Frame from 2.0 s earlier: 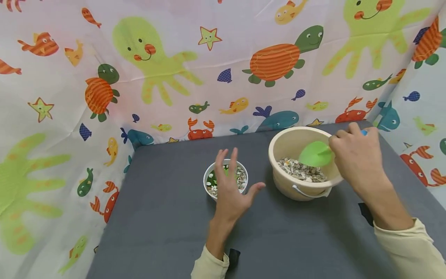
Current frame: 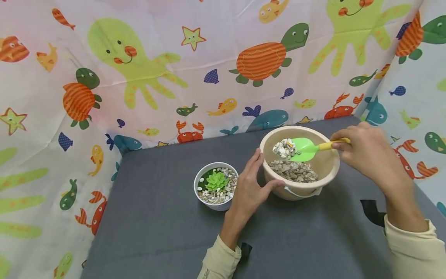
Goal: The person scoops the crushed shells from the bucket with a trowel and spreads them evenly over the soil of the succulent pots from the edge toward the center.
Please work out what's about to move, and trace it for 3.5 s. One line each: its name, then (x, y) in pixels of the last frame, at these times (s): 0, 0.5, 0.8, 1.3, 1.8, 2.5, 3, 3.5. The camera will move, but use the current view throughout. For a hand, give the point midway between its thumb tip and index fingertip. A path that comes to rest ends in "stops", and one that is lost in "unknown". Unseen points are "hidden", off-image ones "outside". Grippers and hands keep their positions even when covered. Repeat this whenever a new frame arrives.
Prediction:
green trowel with yellow handle: (314, 148) (313, 148) (310, 148) (301, 149) (284, 154) (265, 159) (249, 163) (234, 172)
left hand: (274, 166) (274, 168) (271, 166) (262, 163) (245, 165) (226, 170) (212, 178) (209, 183)
right hand: (331, 145) (334, 144) (332, 144) (322, 145) (304, 149) (284, 154) (264, 156) (247, 164)

